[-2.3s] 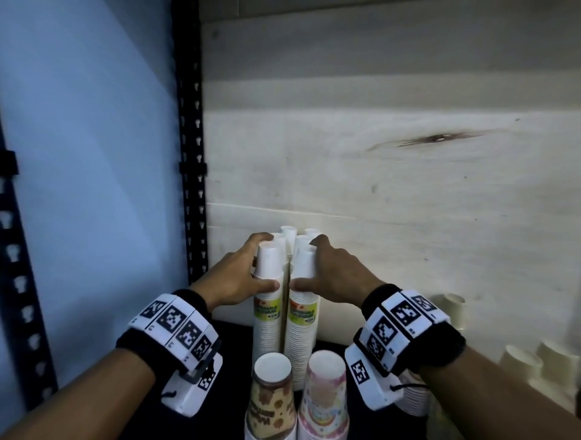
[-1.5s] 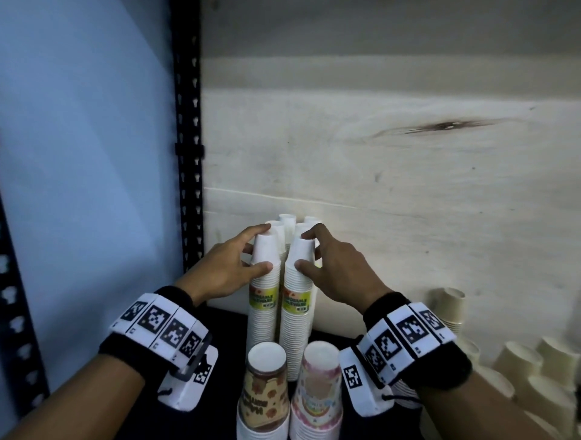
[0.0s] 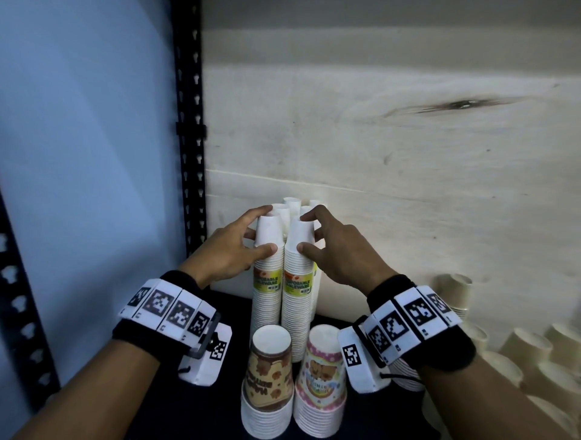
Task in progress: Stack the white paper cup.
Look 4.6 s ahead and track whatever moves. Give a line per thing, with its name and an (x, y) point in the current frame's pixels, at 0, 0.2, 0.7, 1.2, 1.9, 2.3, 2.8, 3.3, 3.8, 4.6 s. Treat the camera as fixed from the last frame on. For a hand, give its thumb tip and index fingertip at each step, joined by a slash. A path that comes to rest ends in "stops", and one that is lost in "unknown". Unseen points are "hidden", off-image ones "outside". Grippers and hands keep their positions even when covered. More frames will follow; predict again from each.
tall white paper cup stack: (267, 283) (268, 282) (268, 283) (270, 283) (269, 247) stops
tall white paper cup stack: (298, 285) (298, 284) (299, 285) (299, 285) (297, 237) stops
brown paper cup stack: hidden hidden hidden hidden hidden outside outside outside (483, 371) (373, 246)
brown paper cup stack: hidden hidden hidden hidden hidden outside outside outside (579, 422) (421, 241)
left hand: (277, 246)/(273, 204) (276, 246)/(270, 200) (278, 248)/(272, 204) (280, 247)/(269, 220) (275, 240)/(257, 208) (391, 269)/(375, 252) outside/(546, 356) outside/(575, 414) (529, 323)/(517, 296) (391, 212)/(383, 203)
right hand: (298, 245)/(303, 221) (301, 244)/(305, 221) (302, 247)/(308, 221) (303, 246)/(310, 222) (323, 259)/(326, 216) (465, 293)/(463, 286) outside outside outside/(574, 335) (428, 207)/(438, 214)

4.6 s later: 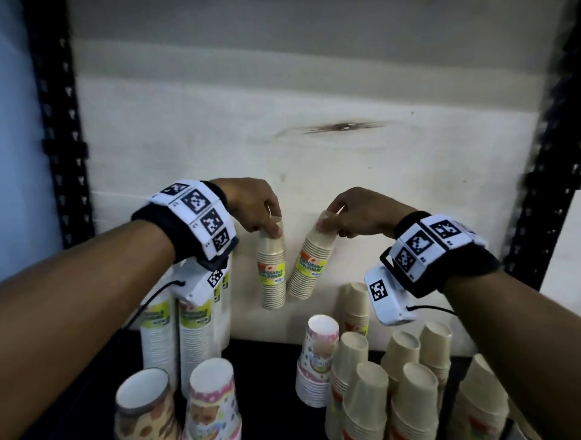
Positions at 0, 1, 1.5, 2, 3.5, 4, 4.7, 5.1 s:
brown paper cup stack: (271, 265) (281, 321) stops
brown paper cup stack: (312, 258) (301, 302) (302, 294) stops
brown paper cup stack: (356, 310) (356, 310) (356, 310) (354, 314) (346, 310) (329, 305) (333, 315) (333, 315)
pink patterned white cup stack: (317, 361) (317, 361) (317, 361) (317, 361) (317, 361) (317, 361) (318, 356) (328, 314)
left hand: (282, 231)/(278, 221) (288, 295)/(287, 280) (292, 282)/(295, 275) (291, 283)/(290, 275) stops
right hand: (315, 224)/(328, 229) (302, 288)/(313, 283) (327, 277)/(328, 269) (355, 288)/(353, 282) (354, 292)/(347, 287) (338, 290)/(339, 279) (318, 321)/(311, 311) (343, 281)/(337, 280)

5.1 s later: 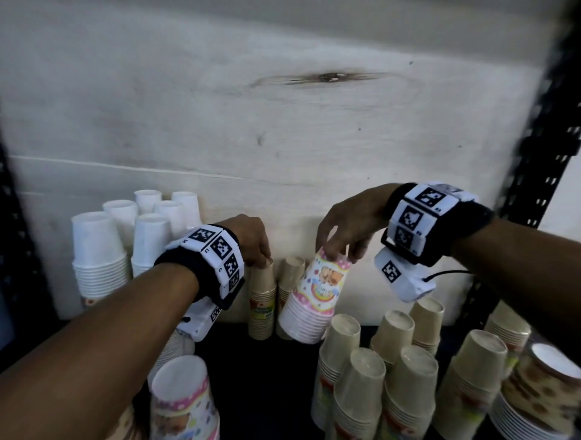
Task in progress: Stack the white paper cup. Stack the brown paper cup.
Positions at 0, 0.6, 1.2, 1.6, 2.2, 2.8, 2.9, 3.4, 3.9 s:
brown paper cup stack: (261, 301) (261, 301) (262, 301) (263, 301) (266, 264) stops
brown paper cup stack: (334, 358) (334, 358) (334, 358) (334, 358) (338, 373) (295, 345) (279, 332) (266, 323) (260, 322)
brown paper cup stack: (393, 334) (393, 334) (393, 334) (393, 334) (389, 340) (341, 335) (322, 331) (299, 328) (298, 321)
pink patterned white cup stack: (315, 297) (372, 281) (381, 307) (394, 332) stops
left hand: (272, 262)/(270, 256) (271, 262)/(269, 256) (272, 262)/(270, 256) (276, 256)/(269, 251) (357, 352)/(361, 321) (303, 307)/(306, 284) (286, 298)/(291, 276) (271, 289)/(275, 271) (269, 284)/(271, 268)
right hand: (329, 258)/(323, 257) (386, 246)/(369, 243) (391, 288)/(372, 279) (393, 266)/(388, 258) (406, 344)/(381, 313) (350, 305)/(340, 284) (330, 299)/(323, 280) (302, 295)/(297, 278) (302, 290)/(297, 273)

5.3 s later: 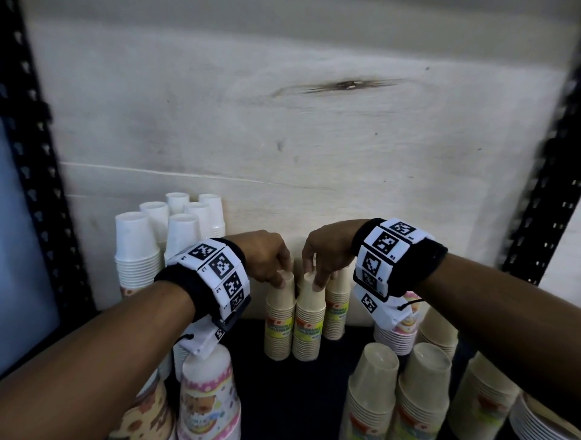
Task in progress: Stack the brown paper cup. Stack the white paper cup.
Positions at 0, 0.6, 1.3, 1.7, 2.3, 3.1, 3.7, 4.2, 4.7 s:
brown paper cup stack: (280, 318) (301, 332) stops
brown paper cup stack: (371, 396) (371, 396) (371, 396) (363, 404) (292, 342) (280, 332) (280, 329) (278, 327) (276, 326)
brown paper cup stack: (423, 396) (423, 396) (423, 396) (413, 405) (349, 327) (342, 323) stops
left hand: (286, 284)/(289, 269) (288, 276)/(290, 251) (397, 430)/(373, 333) outside/(367, 387) (306, 366)/(274, 311) (296, 367)/(257, 339) (294, 369)/(258, 342) (290, 366)/(253, 342) (289, 364)/(250, 342)
right hand: (314, 288)/(311, 274) (321, 285)/(317, 258) (422, 409)/(406, 335) outside/(401, 407) (348, 365)/(351, 340) (336, 357)/(346, 343) (333, 350)/(345, 339) stops

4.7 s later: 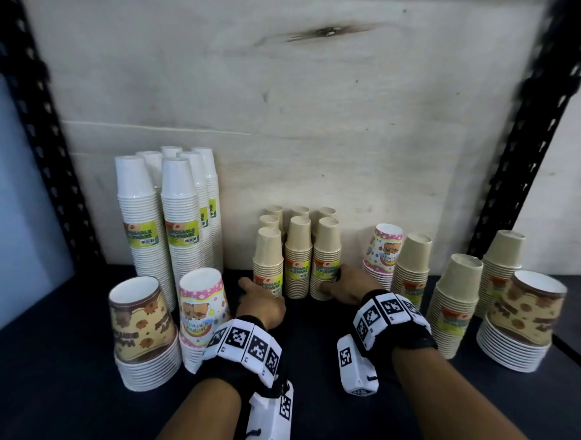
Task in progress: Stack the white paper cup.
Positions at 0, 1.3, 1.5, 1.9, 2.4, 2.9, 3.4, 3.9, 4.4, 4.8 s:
brown paper cup stack: (326, 259) (327, 259) (327, 259) (327, 259) (325, 259) (325, 259) (327, 225) stops
brown paper cup stack: (412, 270) (412, 270) (412, 270) (412, 270) (412, 270) (412, 270) (412, 270) (412, 270) (411, 281) (390, 279)
brown paper cup stack: (453, 305) (453, 305) (453, 305) (453, 305) (453, 305) (453, 305) (453, 305) (453, 305) (450, 306) (440, 302)
left hand: (280, 298)/(244, 282) (284, 314)/(237, 283) (292, 301)/(240, 278) (279, 299)/(243, 271) (276, 291)/(240, 269) (275, 297)/(241, 274) (293, 318)/(251, 282) (383, 313)/(353, 299) (423, 323)/(397, 285) (391, 307)/(379, 286)
right hand: (318, 285)/(330, 277) (323, 327)/(338, 322) (318, 337)/(333, 319) (314, 312)/(327, 298) (318, 294)/(327, 285) (316, 296)/(324, 283) (325, 316)/(342, 313) (431, 353)/(453, 368) (435, 334)/(455, 314) (426, 328)/(438, 305)

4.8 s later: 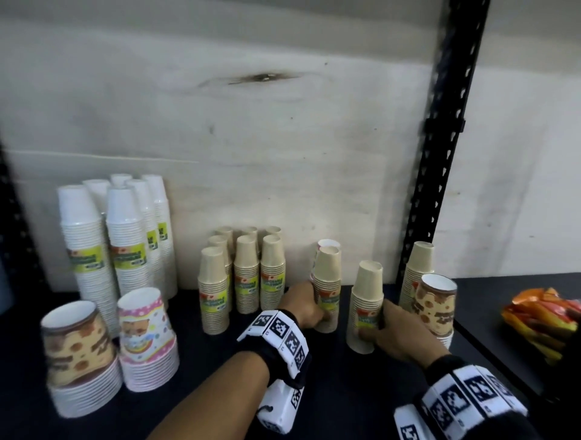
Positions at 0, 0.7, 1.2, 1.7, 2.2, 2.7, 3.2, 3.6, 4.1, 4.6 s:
brown paper cup stack: (327, 289) (247, 297) (246, 295) (243, 292) (242, 290) (245, 289) (244, 289) (254, 268) stops
brown paper cup stack: (365, 307) (278, 294) (278, 293) (274, 291) (272, 288) (272, 289) (272, 290) (285, 256) stops
pink patterned white cup stack: (325, 247) (325, 247) (325, 247) (325, 247) (325, 247) (325, 247) (325, 247) (325, 247) (333, 271) (334, 270)
brown cookie-print cup stack: (433, 310) (433, 310) (433, 310) (433, 310) (433, 310) (433, 310) (433, 310) (433, 310) (428, 317) (380, 280)
left hand: (329, 314)/(321, 297) (249, 319)/(238, 301) (258, 328)/(239, 320) (246, 320)/(233, 314) (238, 318)/(228, 311) (237, 318)/(227, 311) (251, 333)/(235, 327) (312, 293)/(292, 296) (335, 271)/(330, 252) (338, 263)/(332, 241)
right hand: (356, 331)/(368, 309) (272, 315)/(293, 295) (272, 321)/(294, 299) (270, 317)/(290, 296) (266, 316)/(281, 301) (267, 316)/(281, 302) (277, 329)/(296, 326) (360, 280)/(371, 267) (413, 290)/(423, 274) (372, 257)/(380, 245)

